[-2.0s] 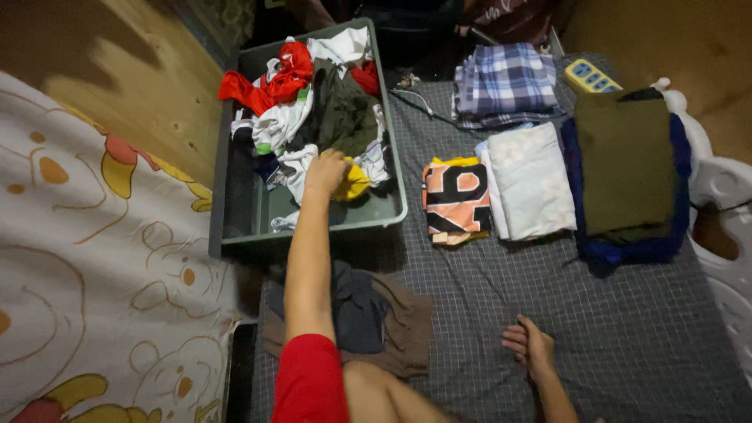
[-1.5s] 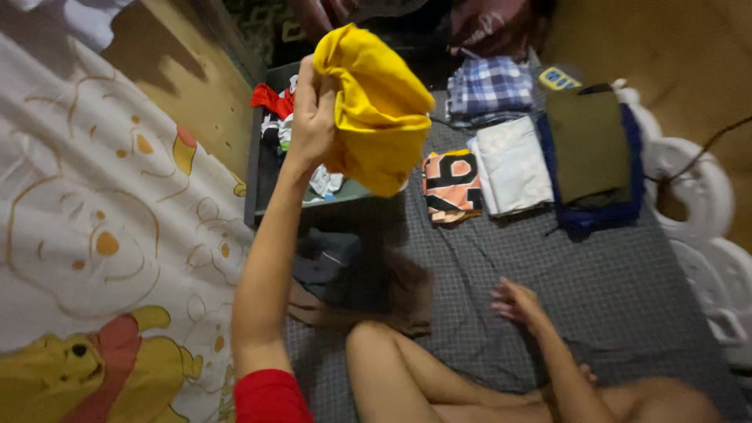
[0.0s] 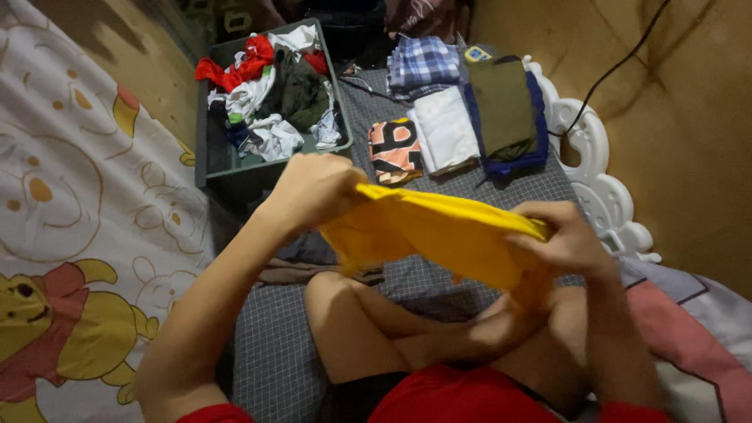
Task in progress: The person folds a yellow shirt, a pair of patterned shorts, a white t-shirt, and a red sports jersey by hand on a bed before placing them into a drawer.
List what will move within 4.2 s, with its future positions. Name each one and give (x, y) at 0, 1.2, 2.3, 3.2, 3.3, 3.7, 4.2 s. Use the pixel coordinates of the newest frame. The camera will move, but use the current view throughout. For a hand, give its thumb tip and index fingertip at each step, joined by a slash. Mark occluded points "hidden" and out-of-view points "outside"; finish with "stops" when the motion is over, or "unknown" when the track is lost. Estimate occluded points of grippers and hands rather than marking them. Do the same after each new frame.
yellow shirt: (441, 233) (435, 191) (528, 282) (510, 246) (499, 235) (475, 221) (470, 257)
left hand: (358, 197)/(358, 190) (371, 144)/(363, 137) (517, 254)/(500, 209) (393, 212)/(398, 190) (365, 191)/(369, 172) (278, 191)/(292, 179) (312, 191)/(320, 186)
right hand: (512, 242)/(508, 226) (506, 216)/(546, 199) (532, 208)/(522, 182) (584, 221)/(562, 190) (604, 213)/(586, 186) (666, 222)/(643, 201) (637, 225)/(628, 216)

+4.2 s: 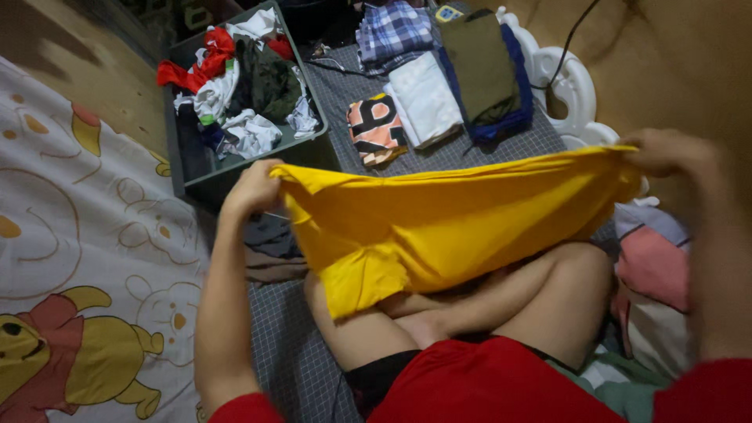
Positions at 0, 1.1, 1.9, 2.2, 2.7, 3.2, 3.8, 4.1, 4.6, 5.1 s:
yellow shirt: (452, 223) (431, 219) (440, 192) (456, 201) (447, 195) (457, 177) (458, 168) (459, 175) (452, 197) (442, 215)
left hand: (278, 180)/(286, 172) (303, 295)/(307, 281) (340, 232)/(318, 227) (348, 237)/(333, 230) (362, 148)/(369, 125) (358, 123)/(357, 117) (335, 106)/(334, 100) (329, 102)/(329, 101) (318, 179)/(325, 170) (360, 276)/(347, 260)
right hand: (625, 160)/(616, 152) (585, 242)/(576, 218) (556, 207)/(573, 192) (602, 213)/(607, 207) (500, 157)/(501, 140) (570, 93)/(574, 88) (597, 92)/(598, 92) (597, 106)/(596, 105) (583, 172)/(582, 168) (571, 211)/(578, 203)

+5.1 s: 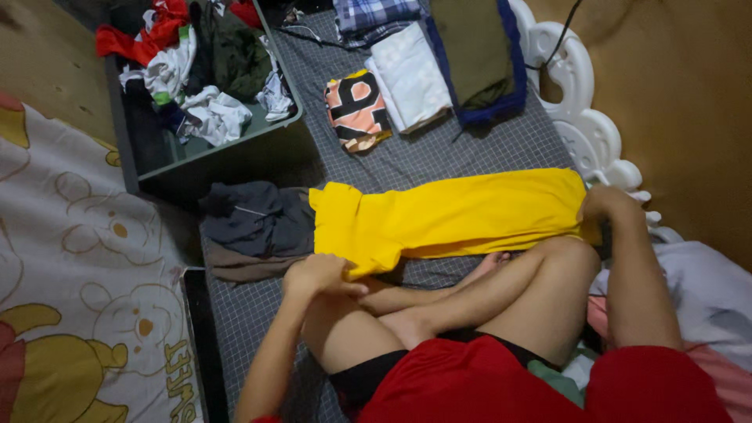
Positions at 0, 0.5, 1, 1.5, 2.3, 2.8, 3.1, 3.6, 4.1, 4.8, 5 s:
yellow shirt: (447, 219) (452, 217) (452, 212) (446, 217) (449, 220) (441, 215) (422, 218) (420, 214) (413, 219) (412, 220) (400, 217)
left hand: (361, 286)/(346, 268) (341, 193)/(331, 189) (366, 218)/(354, 190) (368, 277)/(361, 263) (380, 266)/(373, 227) (390, 255)/(378, 223) (441, 228)/(431, 214) (480, 200)/(459, 186) (484, 187)/(477, 159) (496, 205)/(482, 191) (456, 211)/(453, 199)
right hand: (579, 214)/(586, 205) (565, 177)/(586, 174) (571, 174)/(593, 179) (559, 201)/(575, 193) (555, 203)/(575, 196) (548, 184)/(572, 175) (511, 184)/(522, 181) (519, 191)/(530, 193) (520, 193)/(530, 195) (502, 203)/(510, 191) (495, 202)/(489, 200)

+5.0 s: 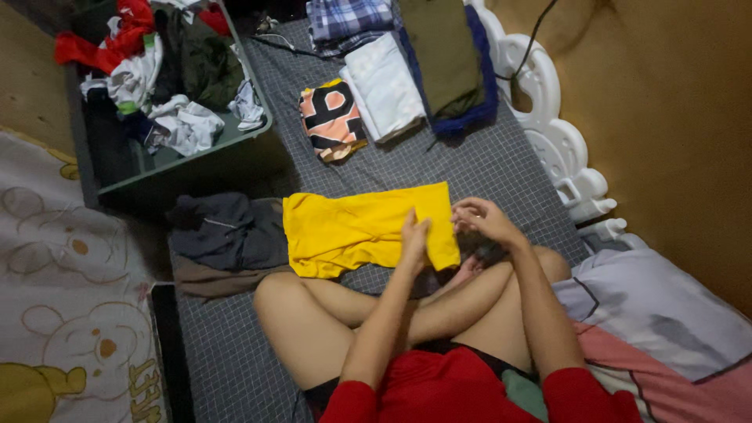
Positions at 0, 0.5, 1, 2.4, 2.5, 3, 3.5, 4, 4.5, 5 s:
yellow shirt: (370, 230) (366, 232) (358, 235) (384, 236) (384, 238) (384, 231) (404, 266) (400, 210) (395, 222) (393, 221)
left hand: (425, 222)/(422, 211) (422, 229)/(401, 204) (408, 241)/(396, 218) (410, 254)/(405, 244) (410, 256)/(392, 243) (419, 261)/(406, 232) (367, 249)/(383, 231) (372, 257)/(404, 236) (361, 222)/(352, 205) (357, 221)/(349, 215)
right hand: (460, 213)/(455, 211) (445, 237)/(440, 216) (425, 234)/(439, 225) (424, 236)/(436, 227) (423, 238)/(437, 230) (419, 239)/(417, 239) (426, 232)/(421, 228) (449, 227)/(438, 218) (434, 212)/(433, 212) (430, 197)/(432, 198)

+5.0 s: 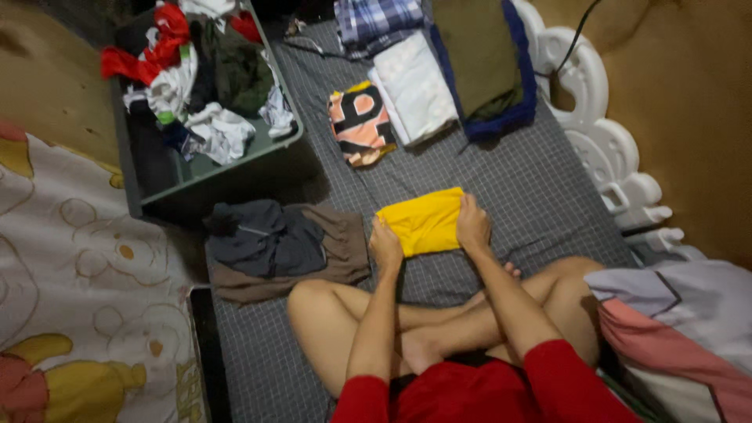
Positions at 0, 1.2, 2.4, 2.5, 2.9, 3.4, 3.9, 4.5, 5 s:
yellow shirt: (423, 222) (419, 222) (417, 217) (418, 220) (419, 227) (390, 60) (335, 118) (323, 99) (350, 108)
left hand: (385, 221)/(377, 215) (373, 241)/(371, 246) (397, 228)/(366, 222) (398, 221)/(365, 221) (381, 221)/(387, 225) (363, 210)/(390, 223) (367, 206)/(389, 223) stops
right hand: (463, 198)/(465, 199) (472, 211)/(475, 214) (447, 213)/(467, 205) (440, 217)/(467, 209) (443, 217)/(431, 214) (424, 72)/(417, 54) (350, 144)/(349, 136) (329, 95)/(321, 91) (364, 130)/(361, 133)

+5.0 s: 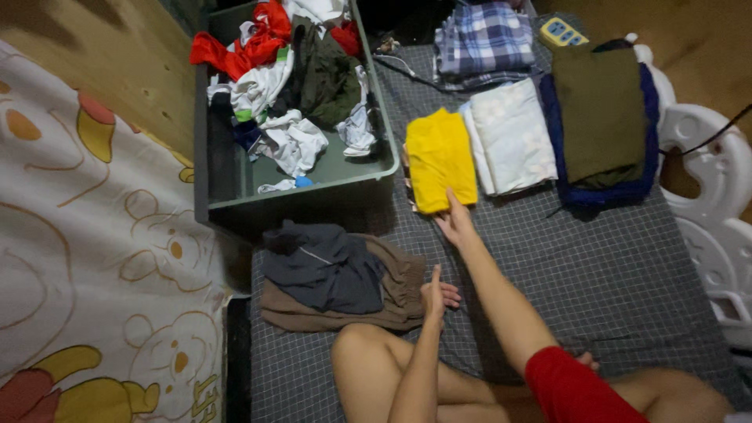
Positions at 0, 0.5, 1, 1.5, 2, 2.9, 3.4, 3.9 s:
gray-green plastic drawer: (296, 114) (296, 114) (291, 106) (278, 135) (286, 164) (275, 173) (269, 214) (269, 214)
small blue garment: (303, 182) (303, 182) (303, 182) (303, 182) (303, 182) (319, 240) (336, 277) (361, 276)
small white garment: (277, 187) (277, 187) (277, 187) (277, 187) (288, 256) (290, 254) (304, 309) (254, 353)
left hand: (437, 266)/(455, 290) (432, 262)/(450, 288) (439, 258)/(445, 272) (423, 352)/(415, 354) (275, 229)/(267, 217) (296, 248)/(302, 238) (286, 319)/(297, 282) (223, 407)/(227, 351)
right hand: (449, 186)/(442, 185) (445, 200)/(468, 193) (299, 197)/(303, 191) (300, 250)/(302, 246) (309, 293)/(305, 285) (306, 315)/(299, 291) (359, 303)/(359, 267) (348, 312)/(330, 310)

